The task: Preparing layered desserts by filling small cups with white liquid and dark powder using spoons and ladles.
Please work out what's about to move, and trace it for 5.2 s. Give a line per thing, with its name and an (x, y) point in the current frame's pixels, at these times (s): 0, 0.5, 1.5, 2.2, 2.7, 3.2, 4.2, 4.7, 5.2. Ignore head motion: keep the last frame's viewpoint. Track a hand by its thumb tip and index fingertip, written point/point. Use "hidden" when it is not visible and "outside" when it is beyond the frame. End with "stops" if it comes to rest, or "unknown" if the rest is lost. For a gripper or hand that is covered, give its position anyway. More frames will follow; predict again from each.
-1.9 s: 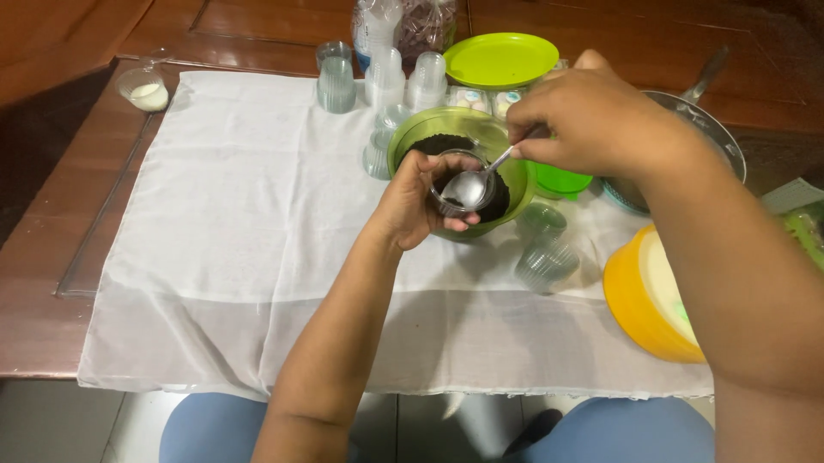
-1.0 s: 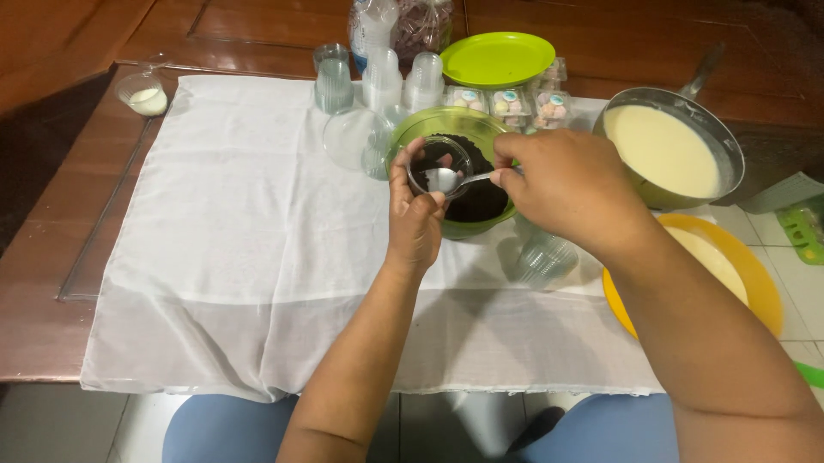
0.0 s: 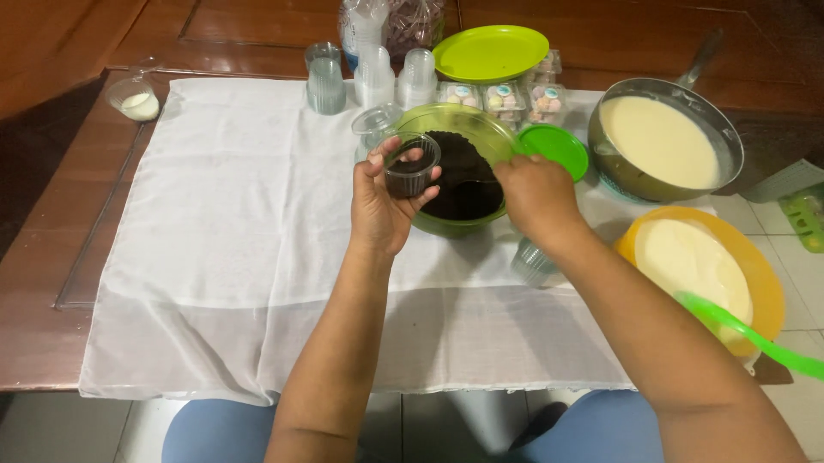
green plastic ladle: (753, 337) (753, 337) (792, 276) (736, 287) (782, 293) outside outside (807, 264) (786, 261)
small clear lidded cup: (409, 166) (501, 183) (622, 244) (616, 239) (635, 240) (665, 242) (696, 243) (683, 238) (684, 232)
left hand: (377, 157)/(398, 140) (471, 168)/(496, 152) (600, 221)/(625, 217) (594, 219)/(617, 215) (616, 219)/(633, 214) (650, 217)/(661, 211) (672, 219)/(700, 211) (658, 222)/(684, 204) (657, 228)/(678, 201)
right hand: (513, 184)/(507, 182) (609, 174)/(619, 179) (759, 285)/(769, 282) (730, 294)/(723, 292) (795, 309)/(777, 307) outside outside outside outside

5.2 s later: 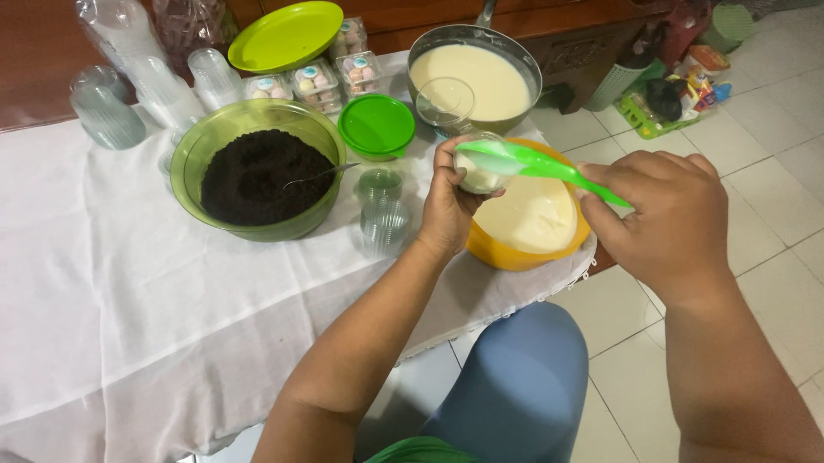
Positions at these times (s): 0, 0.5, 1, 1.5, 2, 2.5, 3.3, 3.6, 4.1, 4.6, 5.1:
green plastic ladle: (550, 168) (543, 165) (546, 162) (567, 167) (596, 195) (557, 234) stops
small clear lidded cup: (480, 167) (479, 167) (481, 170) (482, 174) (478, 180) (425, 186) (4, 247) outside outside outside outside
left hand: (457, 171)/(468, 141) (453, 168)/(466, 144) (453, 162)/(471, 146) (458, 168)/(474, 149) (450, 171)/(468, 155) (387, 170)/(424, 155) outside outside outside outside outside
right hand: (591, 196)/(584, 178) (581, 197)/(579, 181) (576, 192)/(581, 172) (595, 183)/(587, 182) (620, 210)/(621, 200) (526, 197)/(526, 191) (39, 219)/(39, 214) outside outside outside outside

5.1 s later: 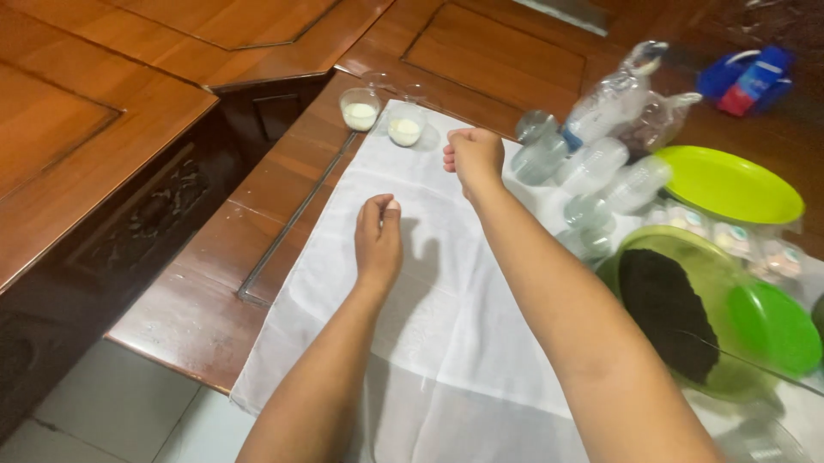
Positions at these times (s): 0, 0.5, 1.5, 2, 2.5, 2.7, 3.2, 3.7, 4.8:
metal spoon: (747, 361) (747, 361) (747, 361) (742, 346) (738, 331) (722, 302) (733, 333) (742, 342) outside
small clear lidded cup: hidden hidden outside outside (638, 301) (638, 303) (647, 313) (655, 314) (746, 333)
left hand: (393, 205)/(393, 199) (488, 238)/(477, 225) outside (808, 388)/(777, 350) (634, 284)/(624, 270) (622, 283)/(622, 274) (643, 294)/(632, 279) (648, 297)/(640, 277) (721, 290)/(757, 301)
right hand: (453, 134)/(448, 141) (790, 309)/(785, 305) outside outside (798, 351)/(786, 348) (773, 329)/(757, 314) (770, 350)/(764, 345) (779, 364)/(774, 359) outside

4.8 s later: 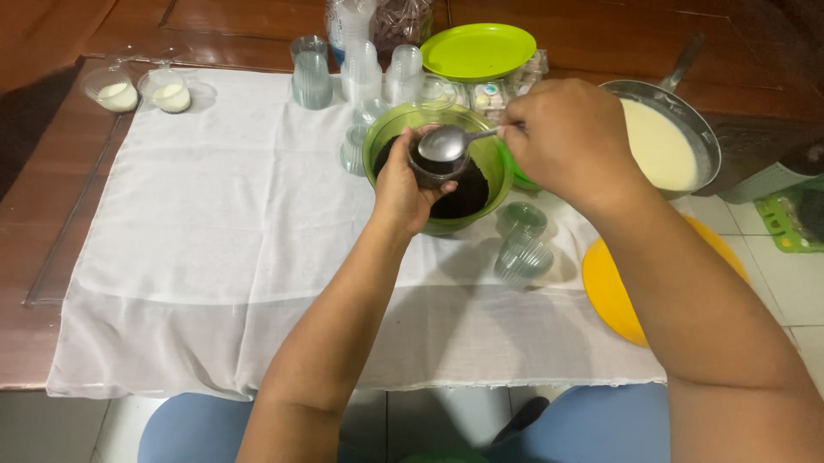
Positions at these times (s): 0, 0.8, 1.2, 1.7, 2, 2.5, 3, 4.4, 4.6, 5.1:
metal spoon: (478, 135) (461, 159) (464, 156) (469, 162) (459, 184) (459, 168) (438, 170) (513, 188) stops
green plastic ladle: (758, 355) (758, 355) (758, 355) (758, 355) (758, 355) (758, 355) (758, 355) (758, 355) (758, 355) (788, 330)
small clear lidded cup: (438, 158) (427, 153) (433, 158) (442, 210) (441, 218) (429, 186) (407, 172) (437, 193) (503, 198) (602, 227)
left hand: (403, 130)/(437, 129) (380, 151)/(405, 127) (390, 139)/(423, 130) (445, 172)/(468, 206) (449, 182)/(466, 213) (396, 154)/(432, 159) (355, 180)/(380, 152) (398, 169)/(438, 166) (457, 165)/(511, 172) (568, 188)/(611, 204)
right hand: (506, 124)/(511, 122) (480, 157)/(489, 162) (491, 149)/(499, 152) (488, 150)/(487, 149) (478, 175)/(475, 175) (480, 162)/(481, 160) (454, 169)/(471, 173) (576, 197)/(593, 196) (661, 269)/(678, 269) (761, 344)/(750, 357)

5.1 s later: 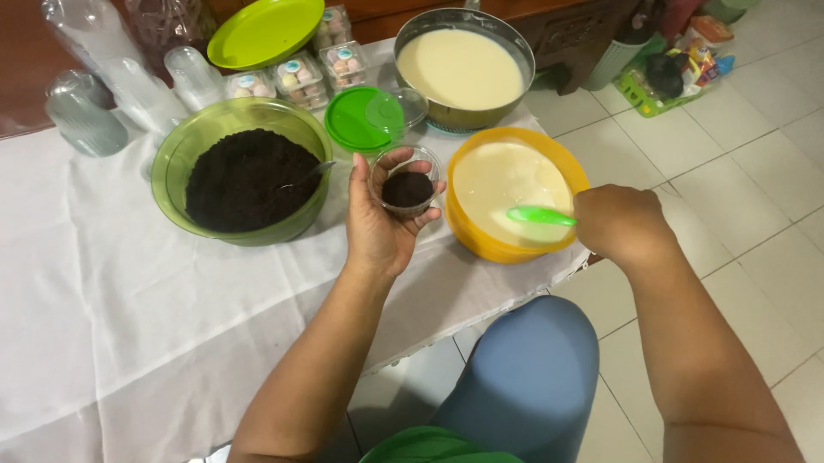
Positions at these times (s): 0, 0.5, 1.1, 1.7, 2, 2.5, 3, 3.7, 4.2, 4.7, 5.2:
green plastic ladle: (568, 220) (548, 156) (519, 196) (551, 194) (569, 186) (608, 161) (607, 137) (574, 146) (557, 148) (545, 148) (539, 153)
small clear lidded cup: (406, 181) (396, 192) (395, 195) (404, 194) (425, 190) (468, 167) (486, 169) (479, 169) (472, 162) (467, 161) (463, 166)
left hand: (352, 157)/(408, 154) (344, 168)/(396, 165) (342, 171)/(394, 169) (354, 170)/(405, 169) (388, 165)/(420, 162) (441, 135)/(462, 140) (457, 135)/(483, 142) (444, 143)/(468, 133) (438, 143)/(458, 136) (431, 143)/(454, 132) (424, 148)/(452, 136)
right hand: (594, 227)/(592, 242) (562, 167)/(562, 165) (533, 194)/(528, 199) (568, 200)/(563, 199) (588, 191)/(585, 188) (634, 166)/(632, 163) (635, 141)/(634, 136) (625, 163)/(611, 153) (608, 172)/(593, 162) (590, 170)/(583, 164) (586, 176)/(580, 169)

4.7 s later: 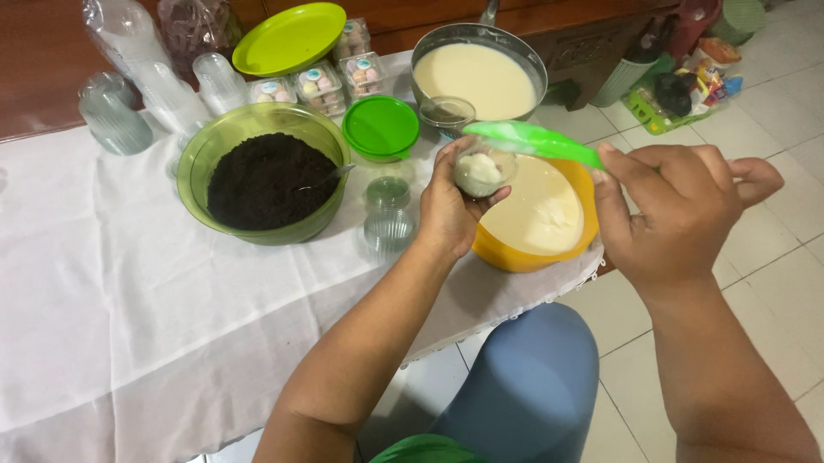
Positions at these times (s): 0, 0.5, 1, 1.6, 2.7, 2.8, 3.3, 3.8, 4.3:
green plastic ladle: (570, 150) (564, 156) (566, 155) (610, 165) (579, 275) stops
small clear lidded cup: (483, 168) (478, 173) (480, 172) (486, 178) (398, 210) (343, 216) (74, 247) outside (0, 170)
left hand: (448, 150)/(471, 141) (442, 155)/(469, 145) (445, 156)/(470, 144) (448, 161)/(481, 152) (360, 176)/(404, 174) (304, 186)/(352, 180) outside/(64, 235) outside outside
right hand: (606, 178)/(599, 173) (601, 184)/(596, 177) (600, 182)/(596, 175) (637, 177)/(632, 181) (440, 179)/(433, 182) (386, 187)/(383, 189) (104, 214)/(113, 220) (21, 152)/(25, 156) (24, 148)/(27, 152)

